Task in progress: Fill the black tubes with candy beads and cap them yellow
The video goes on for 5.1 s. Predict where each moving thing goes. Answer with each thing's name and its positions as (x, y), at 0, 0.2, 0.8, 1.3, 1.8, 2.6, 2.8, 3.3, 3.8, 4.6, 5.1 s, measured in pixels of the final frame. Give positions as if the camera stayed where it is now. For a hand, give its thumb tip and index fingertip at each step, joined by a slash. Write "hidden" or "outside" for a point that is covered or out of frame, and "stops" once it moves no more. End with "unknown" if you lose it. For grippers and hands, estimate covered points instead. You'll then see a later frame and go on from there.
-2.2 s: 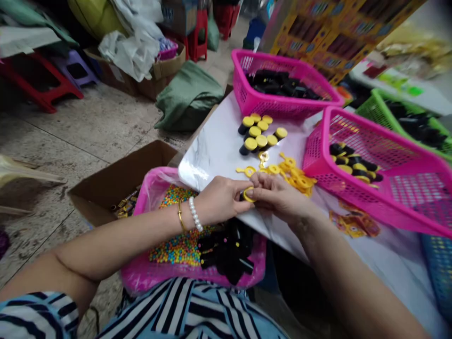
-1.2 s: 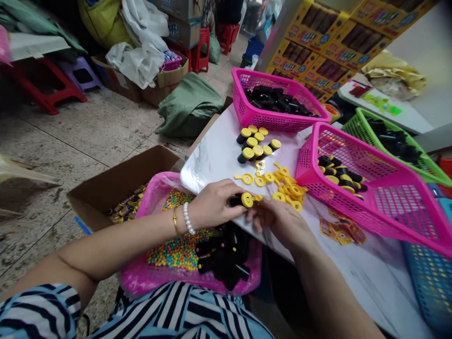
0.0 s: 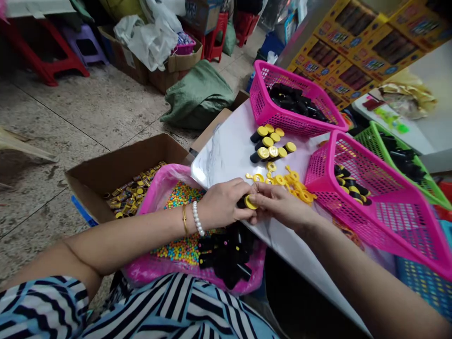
black tube with yellow cap: (248, 202) (247, 200) (283, 187) hidden hidden hidden hidden hidden hidden hidden hidden
black tube: hidden hidden hidden hidden hidden hidden hidden (225, 225) (244, 190) (246, 191) (247, 192)
yellow ring cap: (258, 178) (258, 178) (258, 178) (258, 178) (259, 181) (260, 187) (260, 188) (263, 189) (254, 193) stops
left hand: (255, 208)/(248, 201) (253, 209)/(245, 198) (243, 205)/(250, 191) (190, 234)/(189, 237) (199, 248)/(202, 245) (197, 245)/(192, 246) (202, 249)/(194, 249) (223, 235)/(233, 220) (246, 197)/(251, 190) (246, 197)/(249, 197) (248, 199)/(249, 198)
right hand: (249, 195)/(254, 197) (246, 194)/(252, 195) (285, 189)/(291, 183) (284, 185)/(284, 172) (256, 194)/(250, 189) (260, 191)/(254, 185) (259, 192)/(253, 187) (266, 189)/(267, 183) (263, 188)/(257, 185) (258, 185)/(257, 187) (259, 185)/(260, 187)

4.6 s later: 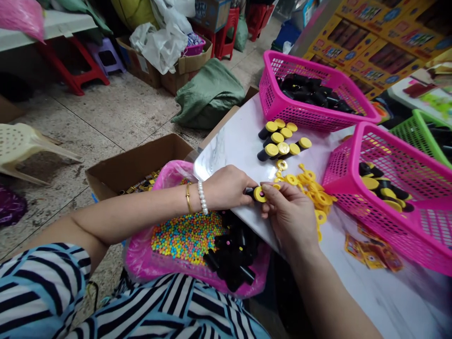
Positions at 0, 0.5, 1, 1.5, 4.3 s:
left hand: (251, 199)/(255, 199) (253, 201)/(255, 200) (253, 201)/(256, 200) (264, 193)/(259, 199) (204, 249)/(215, 241)
right hand: (263, 186)/(262, 188) (264, 186)/(266, 189) (264, 185)/(265, 190) (265, 184)/(268, 193) (302, 225)/(311, 219)

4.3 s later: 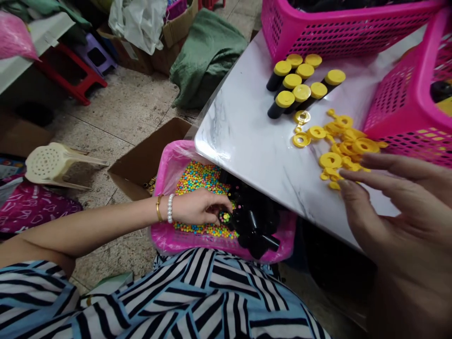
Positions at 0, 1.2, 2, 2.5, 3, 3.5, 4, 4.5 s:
black tube: (225, 217) (266, 165) (269, 167) (267, 168) (264, 168) (264, 167) (267, 174) (261, 170)
yellow ring cap: (302, 140) (302, 140) (287, 156) (292, 167) (277, 167) (276, 167) (277, 171) (274, 167)
left hand: (221, 223)/(232, 215) (273, 176)/(269, 162) (275, 179)/(270, 162) (275, 177)/(270, 162) (273, 176)/(273, 162) (277, 179)/(275, 165) (280, 163)/(291, 169) (280, 181)/(283, 156)
right hand: (333, 183)/(346, 173) (277, 199)/(278, 157) (291, 158)/(287, 165) (293, 163)/(285, 149) (285, 161)/(278, 156) (280, 162)/(279, 159) (276, 164)/(280, 163) (282, 162)/(286, 161)

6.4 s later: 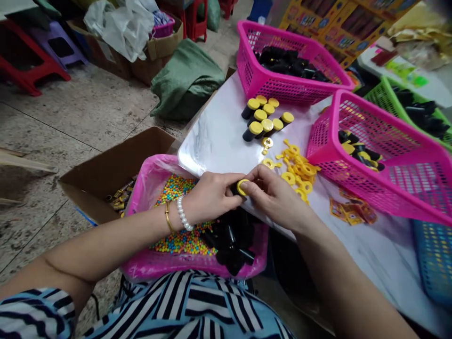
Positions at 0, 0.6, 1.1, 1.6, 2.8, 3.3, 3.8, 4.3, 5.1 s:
black tube: (235, 188) (385, 153) hidden hidden hidden hidden hidden hidden hidden
yellow ring cap: (242, 187) (408, 154) hidden hidden hidden hidden hidden hidden hidden
black tube: hidden hidden hidden (204, 264) (210, 236) (241, 180) (239, 181) (242, 182) (243, 186)
yellow ring cap: (268, 164) (268, 164) (268, 164) (268, 164) (268, 164) (267, 169) (249, 178) (250, 181) (250, 183)
left hand: (239, 199)/(250, 192) (218, 220)/(221, 217) (200, 235)/(199, 235) (197, 267)/(217, 263) (207, 252)/(218, 239) (242, 189)/(243, 175) (245, 189)/(244, 180) (253, 180)/(250, 196) (252, 173)/(255, 186)
right hand: (240, 185)/(246, 187) (355, 154)/(387, 142) (289, 220)/(298, 211) (272, 220)/(276, 213) (289, 218)/(290, 212) (263, 171)/(264, 166) (250, 183)/(250, 173) (248, 184)/(247, 175) (246, 184)/(246, 176)

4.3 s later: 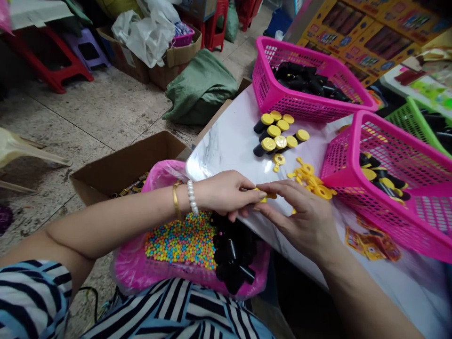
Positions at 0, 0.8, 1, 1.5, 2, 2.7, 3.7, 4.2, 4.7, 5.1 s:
yellow ring cap: (261, 197) (262, 199) (260, 194) (265, 199) (263, 209) (272, 197) (259, 203) (260, 197) stops
left hand: (266, 197)/(260, 213) (264, 188)/(266, 203) (261, 185)/(262, 202) (272, 188)/(266, 200) (275, 198)/(264, 197) (251, 203)/(266, 190) (266, 196)/(274, 208) (263, 211)/(268, 203) (265, 212)/(269, 201) (255, 211)/(261, 198)
right hand: (259, 201)/(259, 191) (256, 200)/(257, 192) (270, 200)/(271, 178) (291, 196)/(274, 195) (262, 213)/(274, 191) (275, 197)/(270, 185) (261, 195)/(263, 196) (271, 201)/(270, 200) (253, 196)/(266, 191) (254, 206)/(266, 199)

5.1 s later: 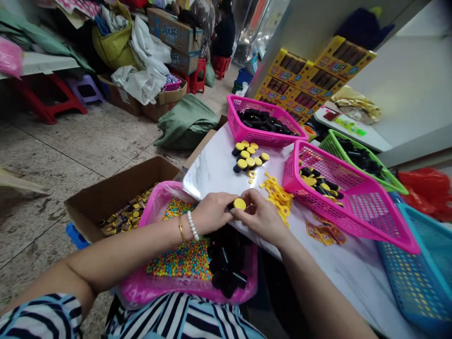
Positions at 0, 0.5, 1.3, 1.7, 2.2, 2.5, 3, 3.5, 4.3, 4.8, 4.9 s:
black tube: hidden hidden hidden hidden hidden hidden (196, 247) (194, 247) (201, 255) hidden hidden
yellow ring cap: hidden hidden (247, 191) (243, 192) (244, 192) (243, 193) (240, 194) (244, 196) stops
left hand: (237, 216)/(240, 206) (187, 238)/(183, 240) (204, 239)/(207, 235) (209, 239)/(208, 234) (197, 247)/(200, 246) (197, 259)/(196, 259) (195, 253)/(203, 243) (197, 249)/(198, 239) (197, 261)/(206, 254) (206, 257)/(210, 259) (201, 263)/(200, 264)

